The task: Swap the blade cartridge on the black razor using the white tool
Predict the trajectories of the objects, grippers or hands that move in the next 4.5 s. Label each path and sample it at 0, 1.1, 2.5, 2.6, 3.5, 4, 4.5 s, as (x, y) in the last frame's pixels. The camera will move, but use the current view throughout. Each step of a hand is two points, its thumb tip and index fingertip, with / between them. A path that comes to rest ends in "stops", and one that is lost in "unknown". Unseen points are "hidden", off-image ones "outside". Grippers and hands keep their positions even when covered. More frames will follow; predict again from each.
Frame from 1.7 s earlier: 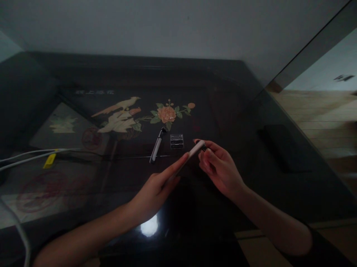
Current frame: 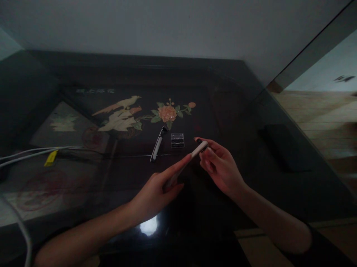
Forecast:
left hand: (180, 184)/(187, 156) (179, 181)/(186, 155) (176, 170)/(184, 151) unknown

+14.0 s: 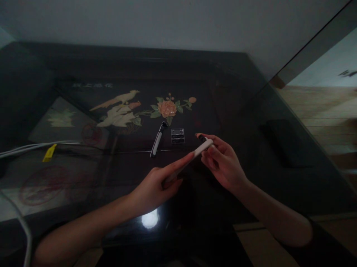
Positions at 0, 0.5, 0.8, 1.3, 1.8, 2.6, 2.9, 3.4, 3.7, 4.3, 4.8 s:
long flat white tool: (191, 156) (184, 149) (187, 153) (190, 154) (185, 151) (184, 149) (188, 152) (186, 151) (184, 150) (185, 150) (189, 155)
left hand: (178, 181)/(189, 154) (174, 171)/(183, 146) (177, 177)/(185, 150) (177, 177)/(187, 152) (176, 173)/(184, 147) (175, 169)/(183, 145) (177, 177)/(187, 151) (176, 172)/(185, 147) (176, 172)/(183, 147) (175, 172)/(184, 147) (177, 179)/(187, 152)

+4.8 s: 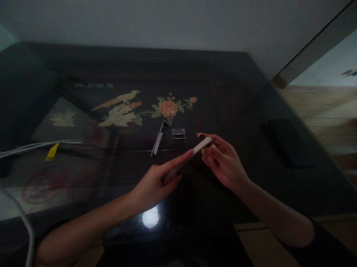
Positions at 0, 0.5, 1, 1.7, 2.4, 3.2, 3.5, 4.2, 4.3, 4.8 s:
long flat white tool: (190, 154) (185, 148) (192, 157) (186, 151) (186, 151) (190, 155) (185, 149) (188, 152) (186, 149) (190, 154)
left hand: (178, 178)/(188, 152) (175, 170)/(184, 145) (178, 180)/(190, 155) (177, 172)/(186, 147) (176, 172)/(185, 147) (177, 176)/(189, 152) (173, 169)/(182, 145) (177, 173)/(187, 149) (175, 170)/(184, 145) (179, 179)/(189, 152)

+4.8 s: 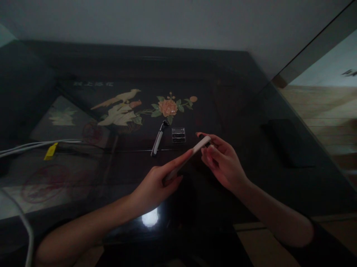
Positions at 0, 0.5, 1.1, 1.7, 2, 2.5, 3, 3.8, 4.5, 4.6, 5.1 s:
long flat white tool: (190, 154) (185, 148) (192, 156) (188, 152) (191, 154) (186, 150) (188, 152) (192, 155) (189, 152) (192, 155) (185, 148)
left hand: (179, 179)/(189, 151) (176, 170)/(183, 144) (180, 179)/(189, 153) (178, 174)/(187, 149) (178, 175)/(188, 151) (177, 172)/(185, 147) (177, 173)/(188, 149) (178, 177)/(190, 152) (178, 174)/(187, 150) (179, 178)/(190, 153) (175, 168)/(185, 144)

